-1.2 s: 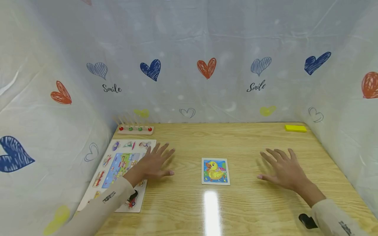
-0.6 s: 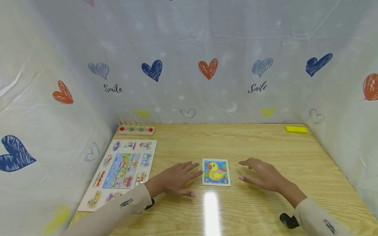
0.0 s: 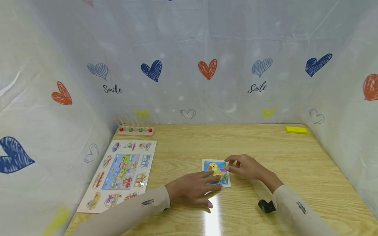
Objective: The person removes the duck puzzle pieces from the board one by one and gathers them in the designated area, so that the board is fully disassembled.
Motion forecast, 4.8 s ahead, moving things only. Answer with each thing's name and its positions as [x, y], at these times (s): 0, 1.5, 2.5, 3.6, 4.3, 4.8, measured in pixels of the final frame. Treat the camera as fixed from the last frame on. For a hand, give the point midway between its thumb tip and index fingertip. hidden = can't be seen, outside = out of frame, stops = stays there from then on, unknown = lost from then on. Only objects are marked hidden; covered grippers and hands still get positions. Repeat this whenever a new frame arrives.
right hand: [225, 166] [214, 163] [210, 165] stops

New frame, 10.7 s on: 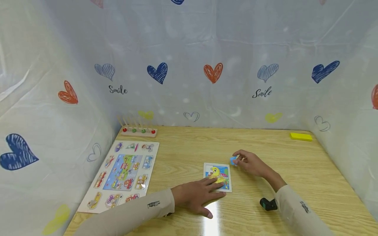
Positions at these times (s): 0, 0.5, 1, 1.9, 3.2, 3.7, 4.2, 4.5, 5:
right hand: [232, 160] [238, 158] [240, 158] [239, 159] [239, 159] [239, 159] [228, 162] [223, 165] [216, 170]

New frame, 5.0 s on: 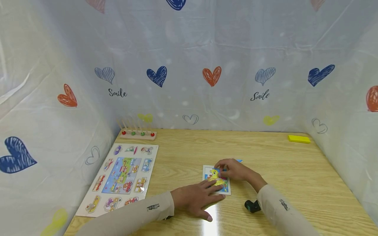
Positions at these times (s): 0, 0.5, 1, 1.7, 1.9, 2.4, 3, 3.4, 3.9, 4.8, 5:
puzzle piece with yellow duck head: [215, 172] [215, 172] [214, 172] [215, 172] [215, 171] [215, 170] [215, 170] [215, 170] [216, 167] [223, 166] [225, 166]
right hand: [215, 172] [212, 173] [212, 174] [212, 173] [212, 172] [211, 172] [211, 172] [212, 172] [213, 170] [220, 165] [223, 165]

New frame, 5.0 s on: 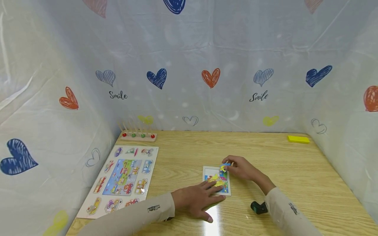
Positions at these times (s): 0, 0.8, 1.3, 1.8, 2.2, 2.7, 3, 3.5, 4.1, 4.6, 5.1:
puzzle piece with yellow duck head: [225, 167] [233, 168] [239, 168] [245, 168] [248, 167] [251, 165] stops
right hand: [223, 166] [232, 168] [238, 169] [244, 168] [247, 167] [250, 166] stops

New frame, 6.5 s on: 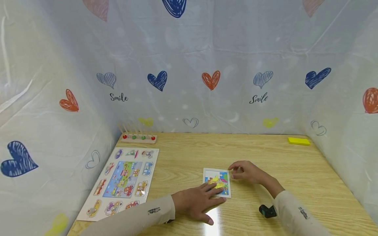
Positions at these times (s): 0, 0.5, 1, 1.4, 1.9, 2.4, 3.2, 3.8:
right hand: [229, 174] [223, 178] [221, 179] [220, 180] [221, 179] [219, 176] [219, 175] [220, 173]

